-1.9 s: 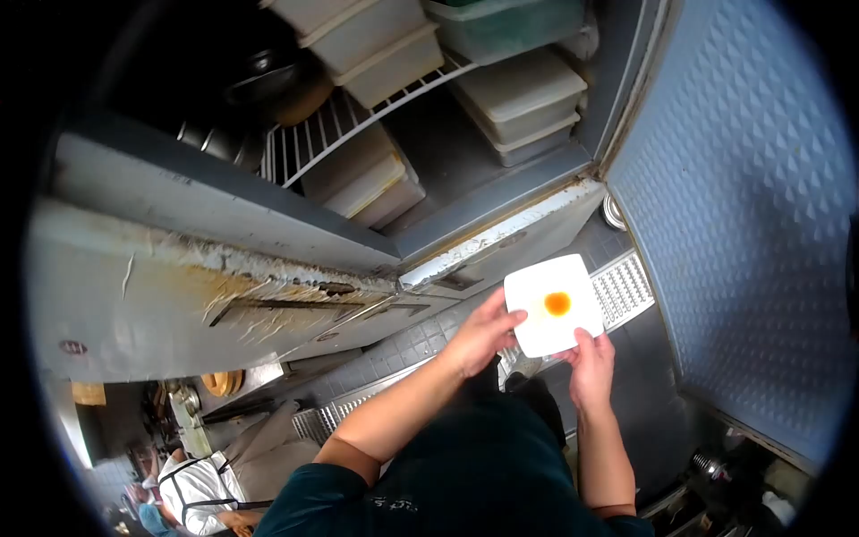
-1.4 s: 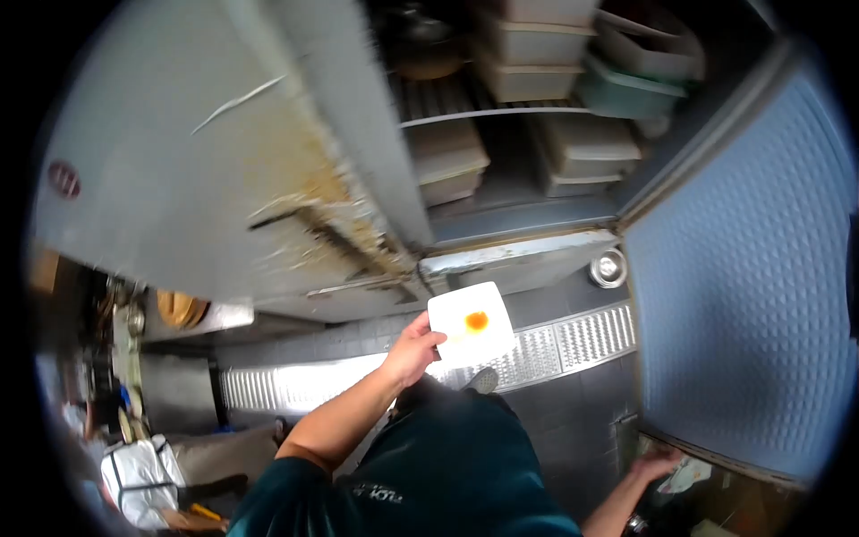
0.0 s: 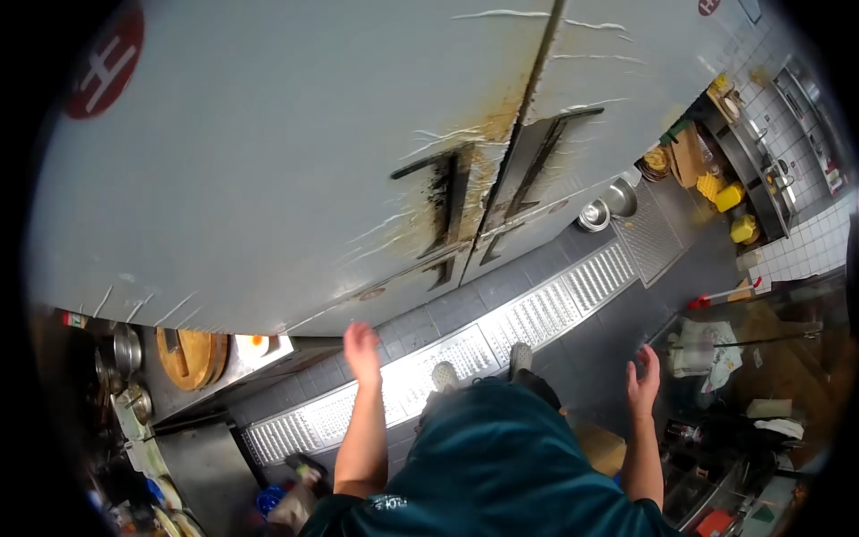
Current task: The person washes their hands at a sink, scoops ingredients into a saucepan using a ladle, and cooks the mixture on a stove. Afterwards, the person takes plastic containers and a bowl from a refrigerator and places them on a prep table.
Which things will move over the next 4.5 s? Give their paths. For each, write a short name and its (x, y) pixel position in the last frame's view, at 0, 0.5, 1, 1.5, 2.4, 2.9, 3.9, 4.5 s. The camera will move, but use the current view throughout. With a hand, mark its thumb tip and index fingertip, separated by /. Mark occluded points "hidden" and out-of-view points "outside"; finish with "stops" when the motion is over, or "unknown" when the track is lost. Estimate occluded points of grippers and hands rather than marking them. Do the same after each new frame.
gray refrigerator door with blue lining: (282, 161) (282, 161) (226, 470) (285, 491) (285, 491) (285, 491) (285, 491) (232, 445)
left hand: (367, 332)/(356, 321) (476, 199)/(462, 211) (447, 485)/(447, 474) (492, 374)/(498, 365) (432, 111)/(428, 115) (458, 107)/(449, 111) (478, 424)/(467, 420) (528, 413)/(494, 402)
right hand: (632, 365)/(645, 347) (674, 342)/(681, 327) (657, 286)/(657, 270) (647, 278)/(645, 260) (661, 313)/(661, 306) (654, 316)/(653, 310) (640, 318)/(638, 310) (626, 325)/(624, 316)

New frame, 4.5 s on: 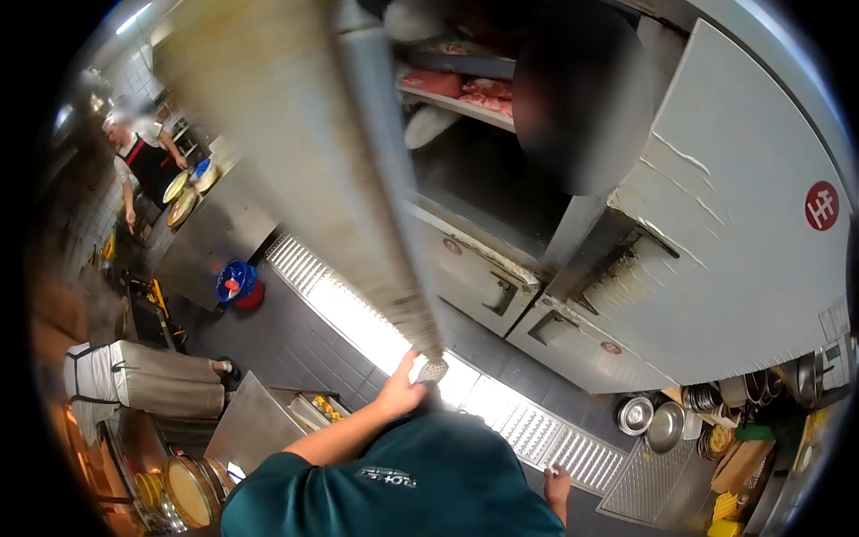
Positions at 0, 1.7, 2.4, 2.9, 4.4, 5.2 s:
white square plate: hidden (369, 254) (668, 429) (749, 475) (801, 454) hidden
gray refrigerator door with blue lining: (302, 175) (450, 110) hidden hidden hidden hidden
left hand: (419, 386)/(416, 353) (366, 274)/(359, 276) (641, 412)/(639, 415) (735, 457)/(733, 460) (797, 445)/(798, 441) unknown
right hand: (546, 470)/(554, 466) (477, 511)/(483, 516) outside outside outside outside

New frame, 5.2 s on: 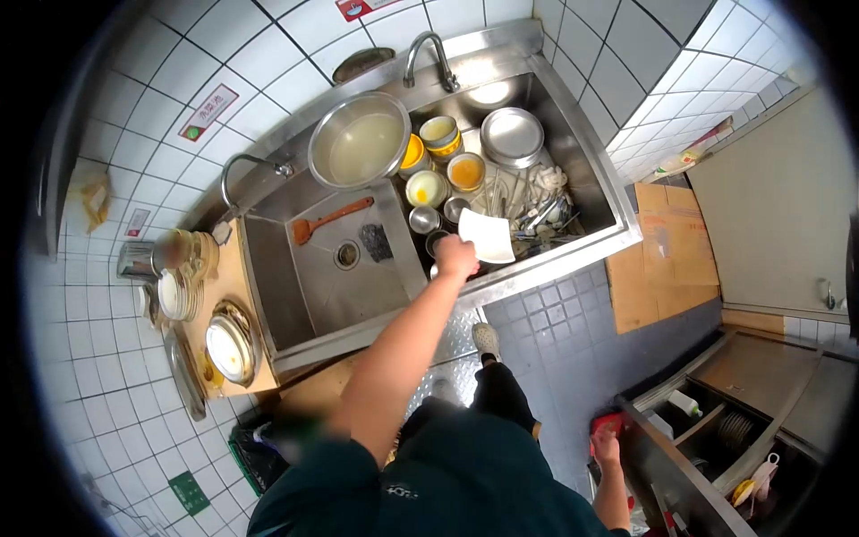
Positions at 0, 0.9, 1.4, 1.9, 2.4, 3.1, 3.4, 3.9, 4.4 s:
white square plate: (486, 236) (352, 215) hidden hidden hidden hidden hidden hidden hidden
metal faucet handle: (285, 170) (285, 170) (284, 181) (240, 195) (240, 195) (266, 182) (281, 173) stops
left hand: (468, 243)/(472, 250) (294, 302)/(296, 295) (255, 233)/(261, 229) (246, 217)/(236, 210) (234, 221)/(243, 218) (243, 216)/(247, 204) (234, 213)/(239, 197) (240, 219)/(249, 206) (245, 227)/(255, 213)
right hand: (591, 438)/(596, 431) (296, 236)/(300, 217) (281, 189)/(281, 179) (237, 198)/(235, 214) (242, 207)/(238, 214) (263, 186)/(269, 179) (281, 180)/(286, 176) (278, 169)/(282, 176) (268, 189)/(268, 184)

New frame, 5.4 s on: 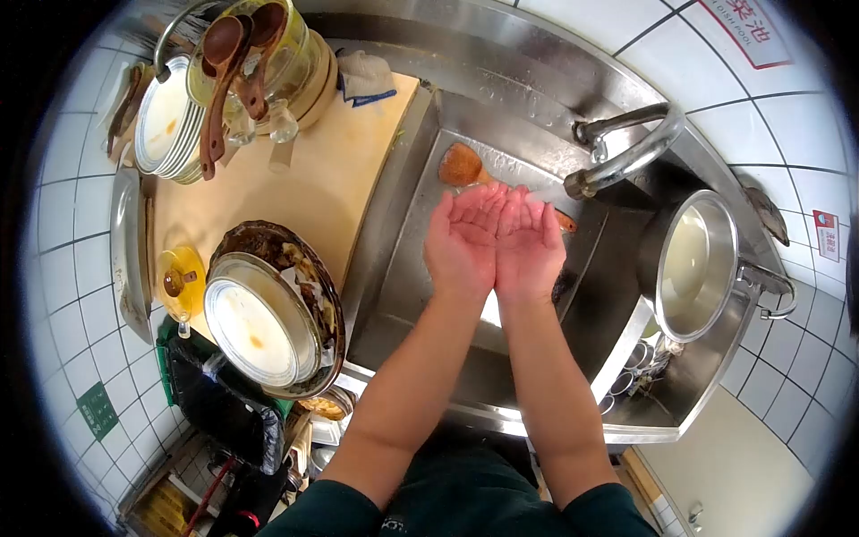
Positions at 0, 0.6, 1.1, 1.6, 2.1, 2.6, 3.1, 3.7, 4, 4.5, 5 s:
left hand: (443, 196)/(481, 190) (446, 223)/(488, 216) (376, 403)/(483, 321) (393, 303)/(445, 262) (370, 326)/(389, 307) (358, 330)/(372, 311) (366, 312)/(382, 290) (467, 170)/(517, 163) (461, 203)/(522, 190) (428, 334)/(620, 284) (420, 346)/(530, 325)
right hand: (554, 207)/(535, 204) (572, 247)/(546, 223) (600, 373)/(558, 326) (578, 251)/(538, 226) (522, 127)/(505, 128) (533, 127)/(516, 130) (545, 144)/(525, 146) (595, 196)/(572, 173) (615, 252)/(579, 214) (657, 311)/(628, 255) (595, 182)/(624, 163)

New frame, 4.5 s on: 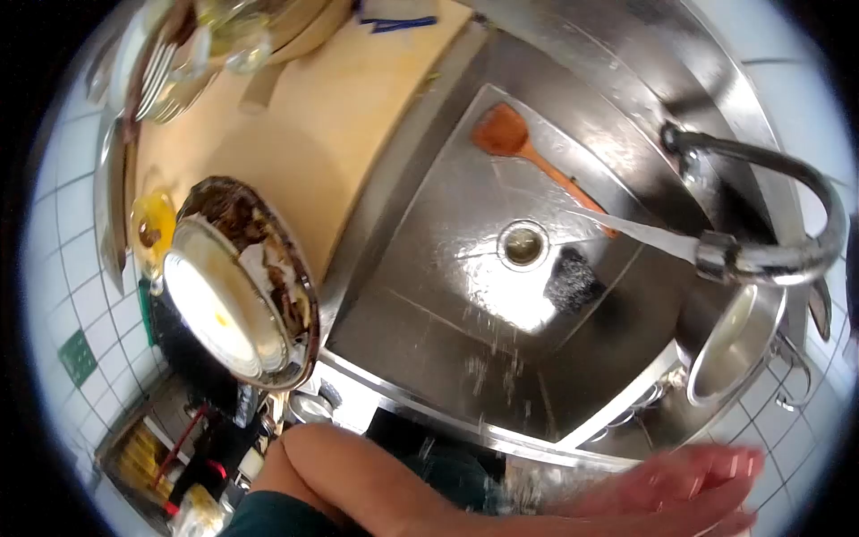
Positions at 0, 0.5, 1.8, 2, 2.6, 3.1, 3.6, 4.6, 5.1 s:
left hand: outside/(728, 505) outside/(584, 508) (433, 379)/(421, 330) (425, 383)/(414, 335) (463, 429)/(472, 388) (527, 492)/(528, 468) (384, 489)/(377, 483) (437, 514)/(442, 509) outside/(399, 536)
right hand: (720, 451)/(723, 371) (690, 219)/(723, 203) (661, 257)/(683, 241) (602, 364)/(621, 343) (627, 481)/(627, 480) outside/(663, 525) unknown

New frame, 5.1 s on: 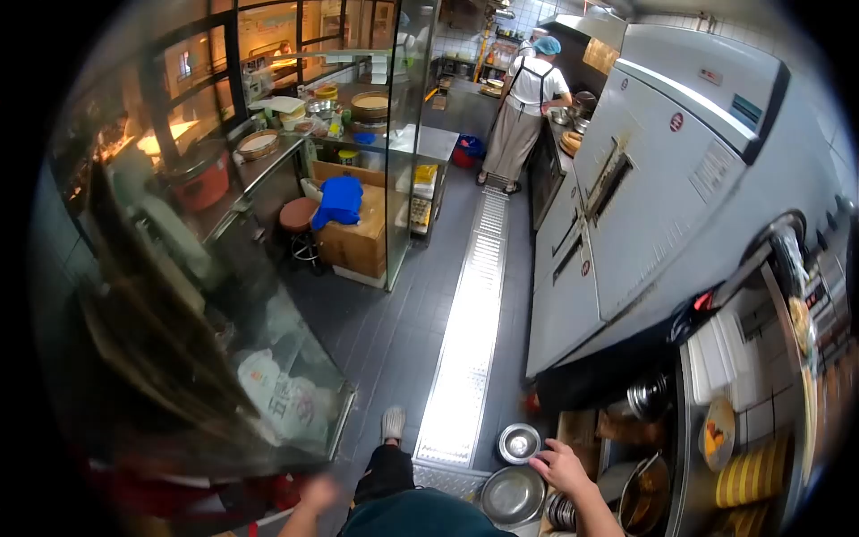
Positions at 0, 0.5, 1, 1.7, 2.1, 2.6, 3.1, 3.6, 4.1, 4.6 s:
left hand: (339, 489)/(332, 480) (419, 262)/(419, 254) (466, 198)/(463, 195) (462, 133)/(459, 129) (455, 140)/(444, 135) (447, 139)/(432, 138) (437, 145)/(425, 146) (431, 124)/(423, 127) (420, 95)/(414, 97) (418, 66)/(415, 68)
right hand: (536, 459)/(544, 457) (531, 418)/(536, 420) (550, 280)/(552, 286) (535, 205)/(541, 211) (534, 183)/(538, 188) (545, 142)/(548, 145) (507, 127)/(509, 128) (475, 103)/(476, 105) (455, 86)/(455, 86) (447, 78)/(449, 79)

